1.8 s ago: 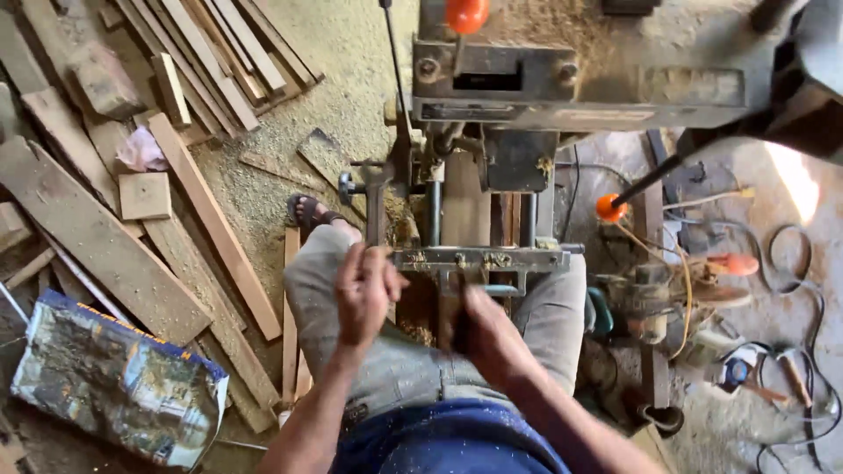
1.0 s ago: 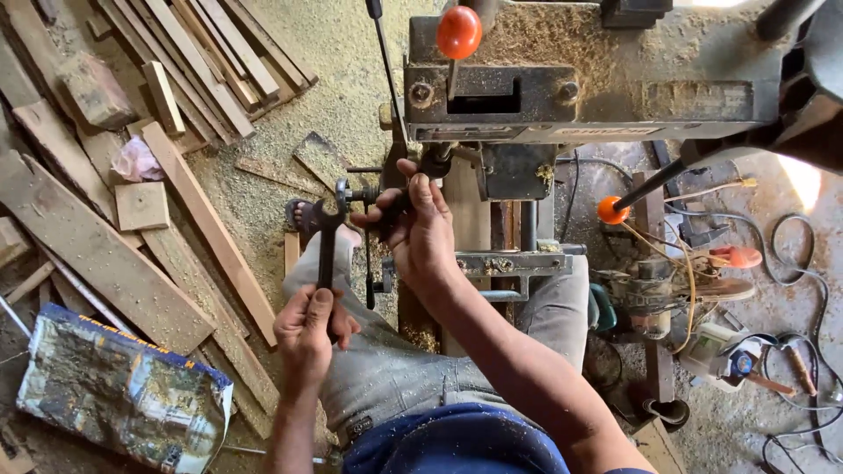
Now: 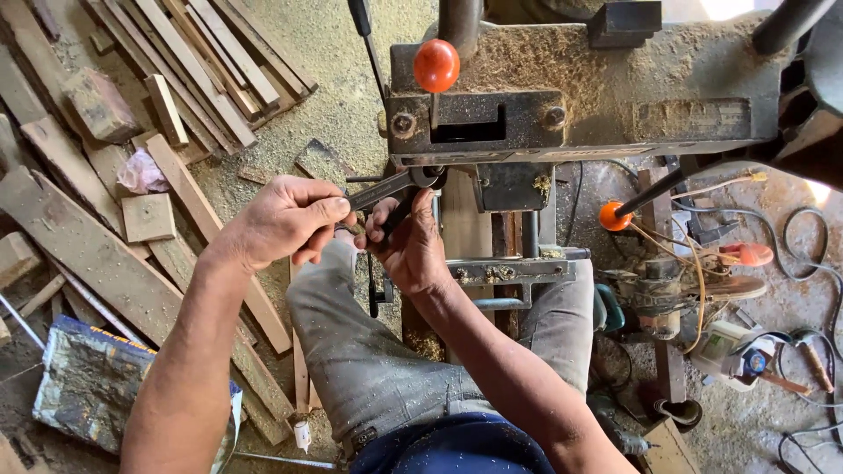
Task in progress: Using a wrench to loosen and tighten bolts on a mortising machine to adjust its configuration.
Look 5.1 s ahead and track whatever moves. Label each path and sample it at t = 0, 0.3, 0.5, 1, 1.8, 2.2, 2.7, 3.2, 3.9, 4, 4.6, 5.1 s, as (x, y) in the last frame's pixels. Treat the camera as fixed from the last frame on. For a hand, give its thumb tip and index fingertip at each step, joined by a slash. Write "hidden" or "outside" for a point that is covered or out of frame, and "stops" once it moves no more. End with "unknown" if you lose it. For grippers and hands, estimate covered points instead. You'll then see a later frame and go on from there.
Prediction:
steel double open-ended wrench: (362, 198) (387, 228) (404, 238) (417, 236) (390, 240) (379, 222) (423, 230) (403, 227) (374, 222) (373, 221) (428, 232) (457, 240)
black wrench: (396, 216) (396, 215) (395, 214) (401, 208) (414, 224) (417, 220) (442, 217) (412, 235) (449, 302) (451, 307) hidden hidden
left hand: (342, 209)/(345, 237) (372, 247)/(381, 276) (395, 256)/(414, 272) (409, 255)/(429, 269) (376, 258)/(391, 284) (374, 236)/(379, 265) (416, 256)/(436, 273) (475, 347)/(480, 351) (354, 240)/(369, 252) (357, 236)/(365, 252) (422, 262)/(438, 274) (482, 259)/(490, 254)
right hand: (431, 194)/(379, 205) (440, 194)/(394, 179) (436, 194)/(384, 189) (400, 179)/(368, 189) (411, 192)/(384, 207) (411, 195)/(387, 210) (459, 188)/(436, 224) (429, 213)/(399, 245) (446, 298)/(441, 313) (452, 315)/(456, 329) (446, 337)/(440, 332) (474, 332)/(475, 325)

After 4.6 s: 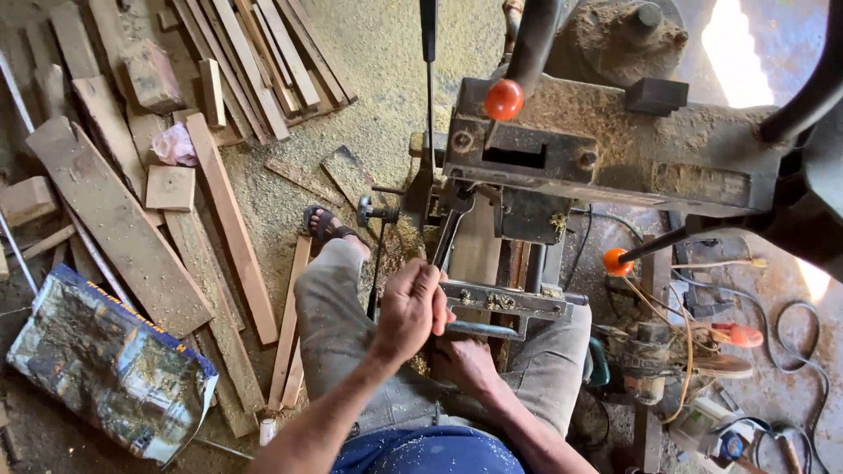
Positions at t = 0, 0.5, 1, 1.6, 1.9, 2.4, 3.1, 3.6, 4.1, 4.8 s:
steel double open-ended wrench: (444, 244) (469, 256) (406, 256) (405, 254) (415, 247) (410, 247) (415, 248) (410, 237) (407, 214) (415, 213)
left hand: (433, 270)/(446, 284) (489, 278)/(496, 275) (438, 265)/(444, 280) (423, 261)/(433, 266) (414, 258)/(431, 258) (414, 268)/(426, 259) (412, 265)/(420, 276) (408, 252)/(418, 251) (402, 225)/(406, 221) (405, 227)/(412, 227)
right hand: (437, 352)/(431, 347) (463, 354)/(465, 348) (493, 289)/(513, 266) (454, 187)/(486, 186) (453, 188)/(482, 185) (464, 180)/(492, 159) (450, 188)/(493, 164) (458, 180)/(483, 177) (471, 191)/(487, 187) (491, 184)/(482, 184)

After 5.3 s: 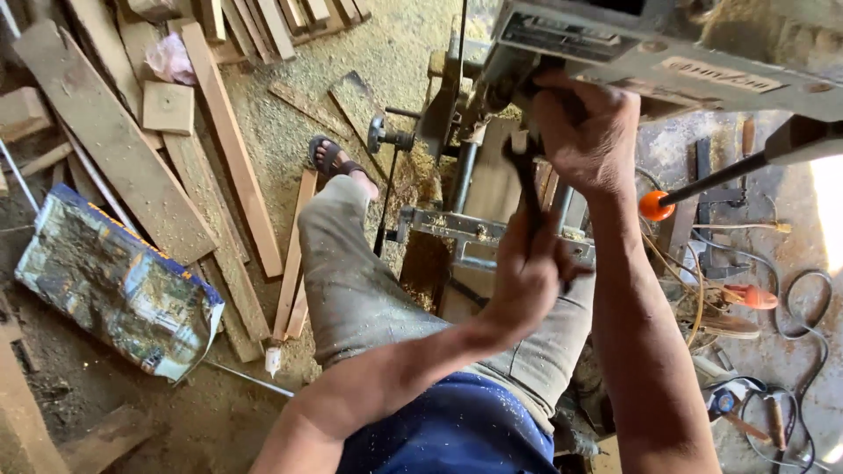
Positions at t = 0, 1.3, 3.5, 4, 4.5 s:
steel double open-ended wrench: (533, 211) (488, 215) (482, 146) (465, 116) (444, 114)
feed lever with orange knobs: (728, 174) (728, 174) hidden hidden outside
left hand: (550, 215)/(546, 203) (499, 230)/(514, 239) (516, 168)/(502, 134) (493, 119)/(480, 110) (466, 131)/(456, 100)
right hand: (545, 95)/(525, 91) (497, 111)/(522, 86) unknown

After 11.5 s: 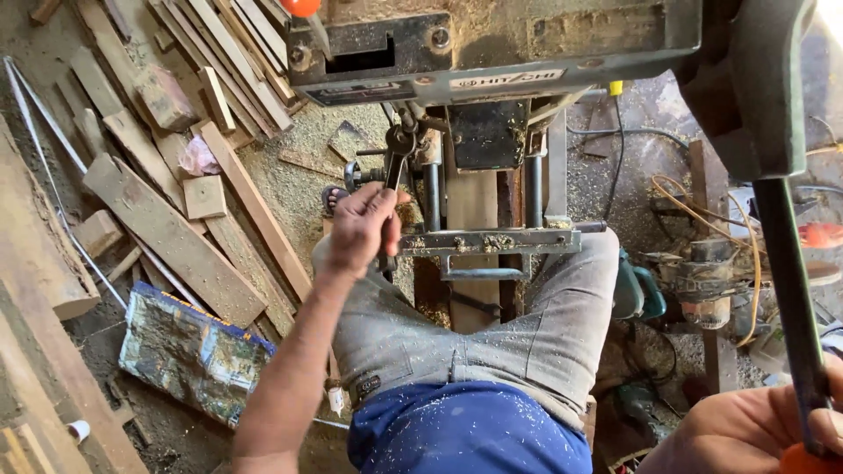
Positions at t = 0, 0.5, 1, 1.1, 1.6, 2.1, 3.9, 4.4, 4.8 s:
steel double open-ended wrench: (393, 191) (370, 165) (356, 162) (355, 162) (441, 179) (377, 144) (376, 139) (361, 174) (346, 162)
feed lever with orange knobs: hidden hidden hidden (795, 282) (786, 272) (767, 277) hidden (763, 284) (758, 284)
left hand: (389, 194)/(408, 202) (371, 168)/(372, 192) (362, 164)/(355, 188) (358, 169)/(360, 184) (457, 190)/(470, 191) (406, 142)/(394, 147) (376, 148)/(393, 139) (357, 186)/(366, 166) (343, 172)/(345, 155)

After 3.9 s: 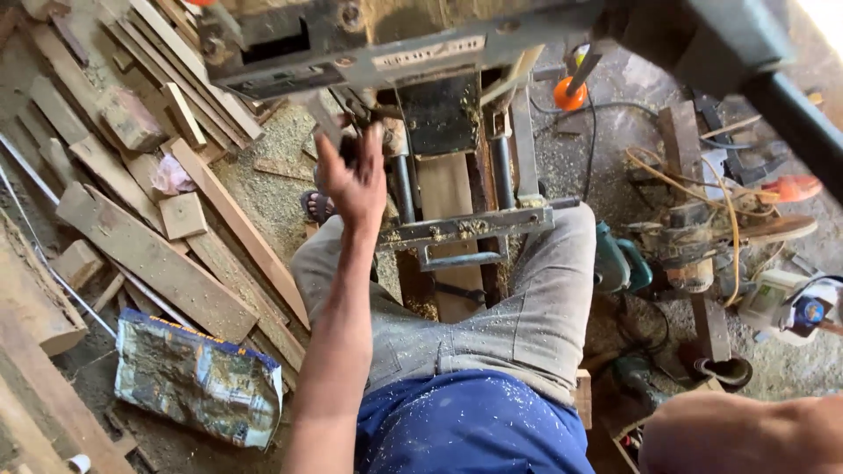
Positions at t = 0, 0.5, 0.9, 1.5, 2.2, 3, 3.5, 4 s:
steel double open-ended wrench: (336, 134) (327, 171) (308, 161) (409, 184) (337, 203) (314, 160) (307, 132) (293, 128)
feed lever with orange knobs: hidden (719, 234) (713, 235) (731, 225) (609, 147) stops
left hand: (337, 143)/(353, 132) (324, 184)/(332, 163) (306, 170)/(308, 153) (419, 194)/(433, 201) (333, 192)/(349, 192) (349, 159)/(344, 147) (360, 124)/(312, 112) (342, 121)/(298, 108)

